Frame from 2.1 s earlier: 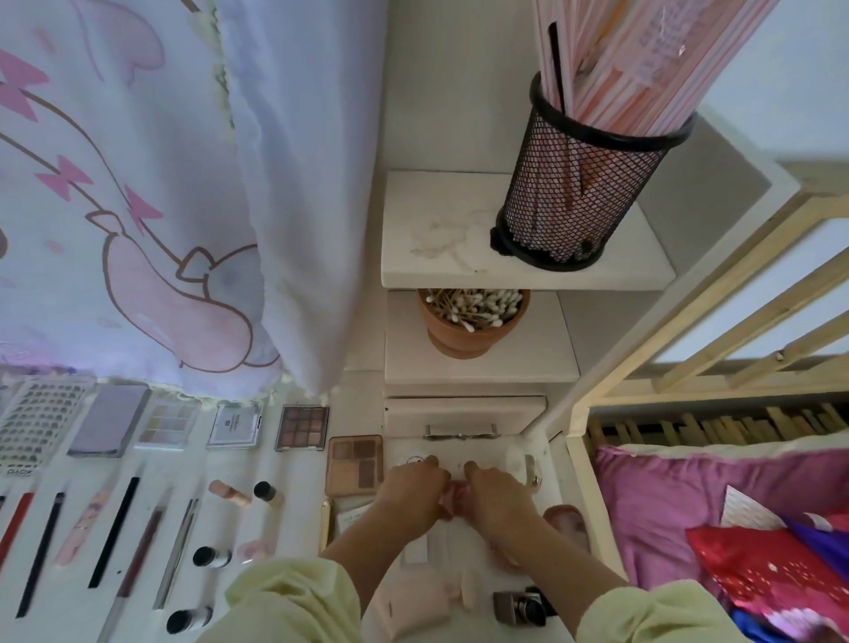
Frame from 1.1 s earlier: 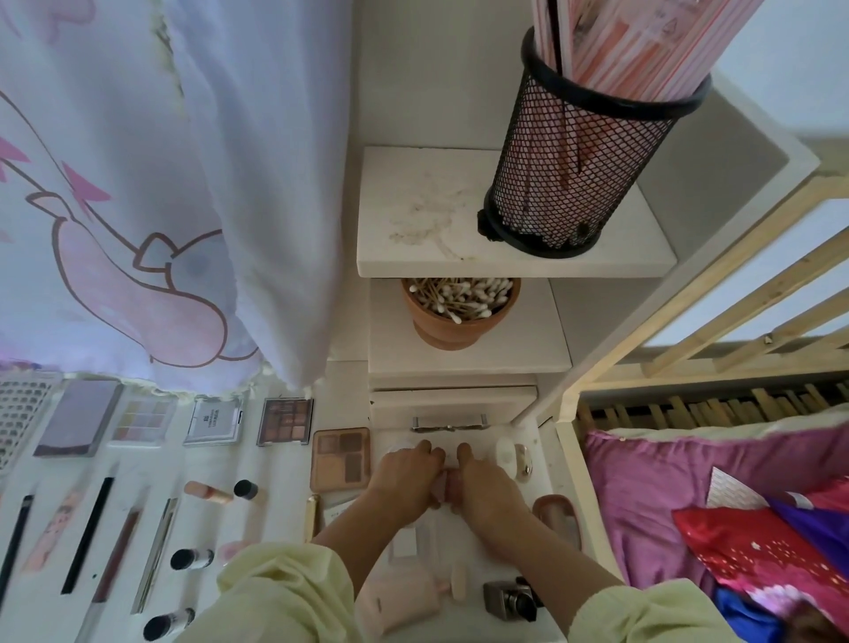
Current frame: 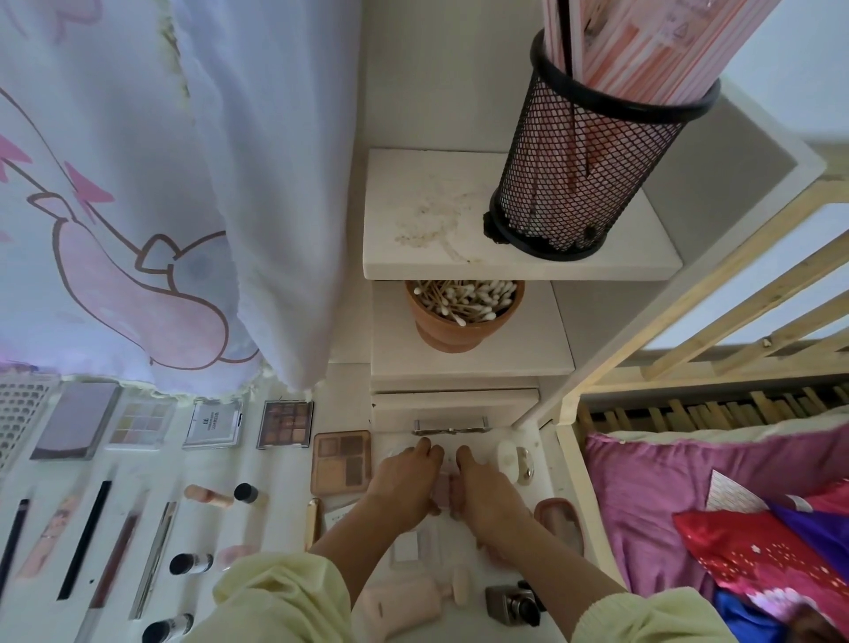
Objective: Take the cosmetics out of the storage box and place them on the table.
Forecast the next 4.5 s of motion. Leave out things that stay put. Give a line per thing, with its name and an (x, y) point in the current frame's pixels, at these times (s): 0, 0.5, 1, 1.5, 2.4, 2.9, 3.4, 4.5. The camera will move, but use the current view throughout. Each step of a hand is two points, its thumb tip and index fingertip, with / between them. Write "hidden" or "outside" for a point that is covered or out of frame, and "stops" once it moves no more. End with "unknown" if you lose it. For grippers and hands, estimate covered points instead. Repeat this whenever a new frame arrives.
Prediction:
pink blush compact: (450, 491) (448, 491) (447, 495) (452, 475) (448, 484) (446, 502) (428, 505) (418, 508)
left hand: (437, 501)/(435, 456) (438, 505)/(437, 456) (434, 481)/(441, 461) (426, 467)/(424, 458) (417, 479)/(444, 492) (433, 514)/(422, 509) (410, 487)/(450, 490) (411, 478)/(436, 474)
right hand: (454, 494)/(454, 461) (458, 499)/(459, 473) (455, 488)/(460, 485) (449, 482)/(460, 467) (473, 478)/(458, 473) (466, 494)/(450, 491) (447, 477)/(441, 463) (422, 524)/(401, 509)

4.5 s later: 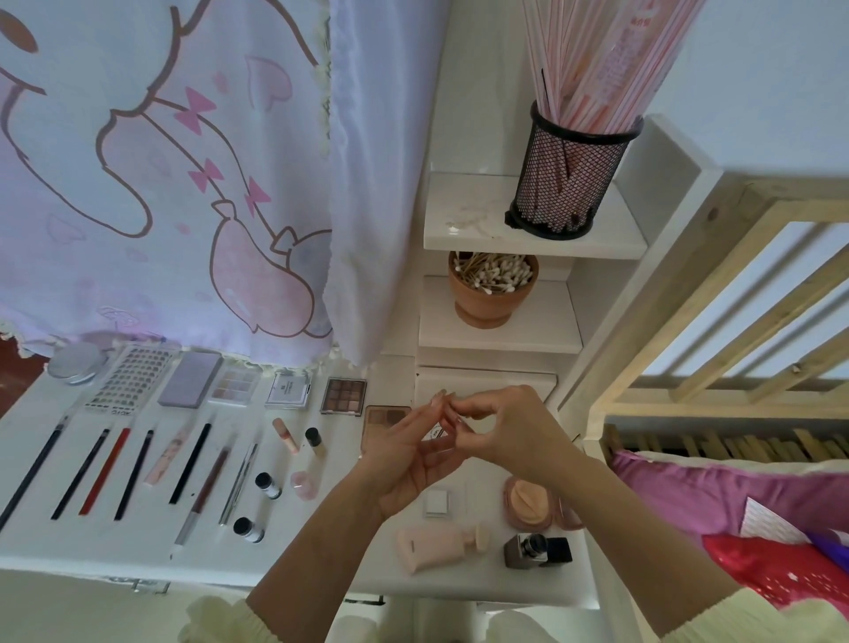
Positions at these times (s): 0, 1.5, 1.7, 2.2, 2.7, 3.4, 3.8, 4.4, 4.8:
pink blush compact: (450, 422) (472, 449) (473, 454) (473, 456) hidden hidden hidden hidden hidden
small round concealer pot: hidden (439, 432) (439, 432) (439, 432) (439, 434) (438, 437) (438, 430) (422, 418) (425, 418)
round clear lid with black lettering: hidden (439, 430) (439, 430) (439, 430) (439, 431) (438, 434) (438, 427) (424, 415) (426, 411)
left hand: (446, 398)/(465, 405) (461, 439)/(464, 449) (460, 446)/(465, 452) (458, 450)/(459, 451) (412, 428)/(422, 418) (408, 440)/(429, 418) (405, 432)/(421, 414) (402, 415)/(414, 418) (410, 406)/(425, 401)
right hand: (452, 428)/(438, 420) (501, 428)/(498, 435) (502, 438)/(498, 440) (506, 443)/(506, 443) (450, 432)/(453, 425) (437, 437)/(445, 424) (448, 440)/(453, 427) (431, 407)/(436, 434) (439, 408)/(435, 427)

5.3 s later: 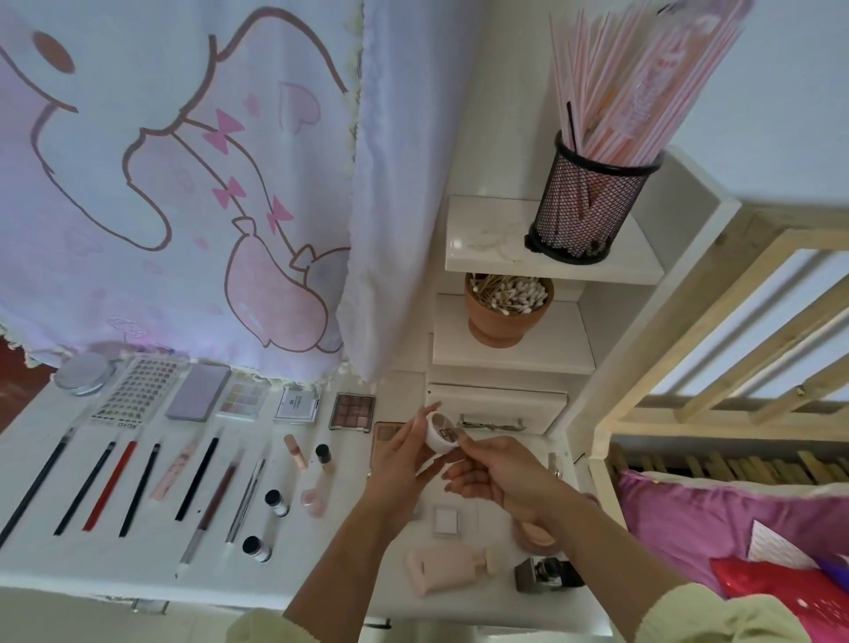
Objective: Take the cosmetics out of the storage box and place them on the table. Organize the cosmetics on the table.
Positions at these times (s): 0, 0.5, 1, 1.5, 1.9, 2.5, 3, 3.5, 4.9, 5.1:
small round concealer pot: (439, 435) (440, 429) (442, 440) (446, 441) (442, 448) (421, 454) (436, 469) (439, 465) (449, 473) (449, 473)
round clear lid with black lettering: (444, 428) (449, 424) (453, 436) (458, 438) (456, 443) (479, 438) (463, 453) (449, 447) stops
left hand: (426, 415)/(445, 408) (433, 415)/(456, 427) (434, 419)/(460, 437) (439, 417)/(464, 437) (436, 421)/(461, 439) (415, 434)/(429, 442) (433, 439)/(438, 460) (441, 444)/(440, 462) (360, 523)/(359, 521) (374, 537)/(349, 537)
right hand: (455, 431)/(442, 464) (441, 448)/(441, 396) (440, 462)/(437, 407) (444, 463)/(444, 391) (445, 472)/(446, 392) (478, 433)/(469, 433) (473, 447)/(475, 449) (462, 447)/(460, 459) (398, 499)/(391, 494) (383, 509)/(364, 500)

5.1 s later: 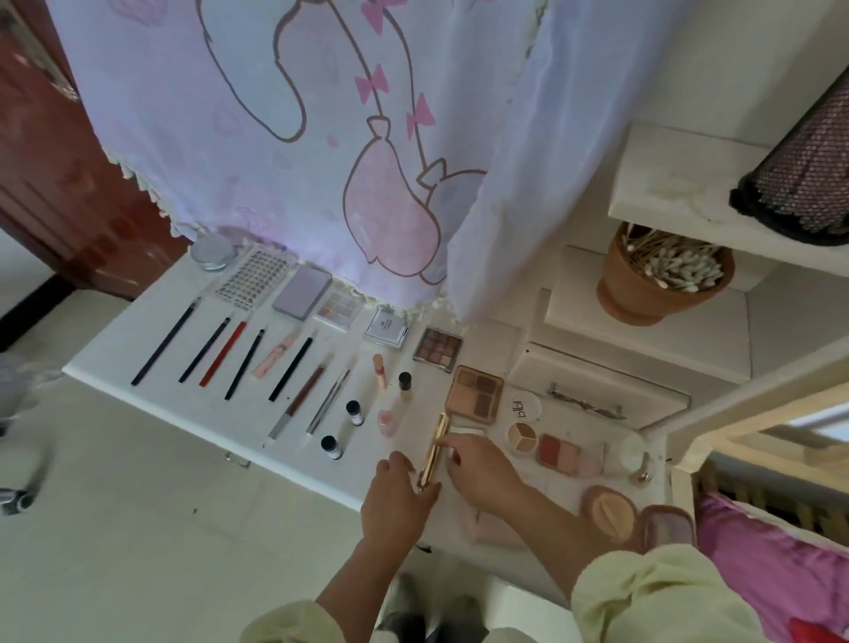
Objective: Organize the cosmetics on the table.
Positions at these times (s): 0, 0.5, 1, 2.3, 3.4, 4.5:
gold mascara tube: (434, 449) (428, 454) (434, 452) (475, 457) (478, 469) (479, 467)
left hand: (437, 474)/(413, 466) (416, 472)/(412, 482) (421, 455)/(428, 476) (463, 446)/(468, 505) (471, 453)/(478, 509) (472, 454)/(482, 509)
right hand: (451, 452)/(433, 437) (433, 437)/(430, 409) (435, 424)/(442, 436) (482, 437)/(477, 449) (480, 440)/(490, 462) (492, 432)/(503, 449)

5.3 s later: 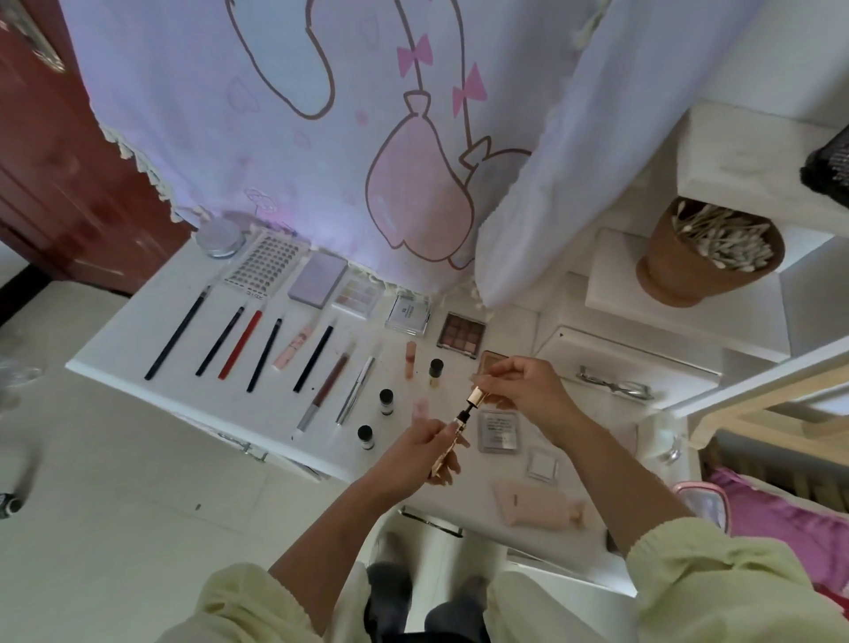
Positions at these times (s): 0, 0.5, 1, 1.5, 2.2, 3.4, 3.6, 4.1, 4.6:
gold mascara tube: (459, 426) (452, 432) (452, 428) (449, 429) (454, 402) stops
small clear-cased eyeshadow palette: (499, 431) (499, 431) (499, 431) (499, 431) (499, 431) (508, 434) (511, 437) (513, 436) (550, 371)
left hand: (454, 421)/(468, 446) (458, 443)/(445, 451) (455, 443)/(437, 445) (464, 444)/(436, 443) (497, 444)/(489, 405) (504, 452)/(487, 405) (509, 454)/(492, 403) (500, 435)/(505, 420) (529, 370)/(539, 366)
right hand: (472, 378)/(483, 375) (461, 386)/(463, 388) (463, 392)/(462, 388) (470, 393)/(468, 384) (532, 440)/(531, 447) (539, 438)/(537, 443) (528, 434)/(526, 446) (526, 438)/(532, 432) (568, 387)/(576, 392)

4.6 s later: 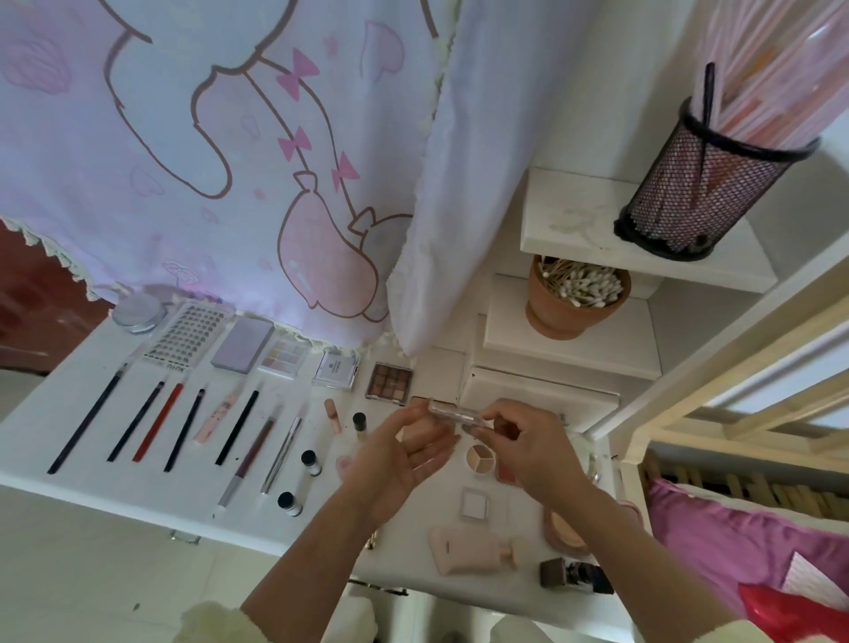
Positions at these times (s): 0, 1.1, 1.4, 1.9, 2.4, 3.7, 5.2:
small clear-cased eyeshadow palette: (454, 414) (459, 437) (453, 431) (460, 434) (456, 441) (427, 495) (424, 493)
left hand: (430, 416)/(442, 411) (448, 416)/(455, 408) (454, 420)/(457, 409) (459, 426)/(462, 419) (449, 423)/(468, 428) (416, 465)/(420, 482) (414, 416)/(409, 420)
right hand: (471, 428)/(477, 432) (461, 435)/(449, 439) (459, 442)/(446, 441) (457, 457)/(439, 436) (470, 432)/(455, 427) (468, 495)/(466, 489) (456, 432)/(444, 443)

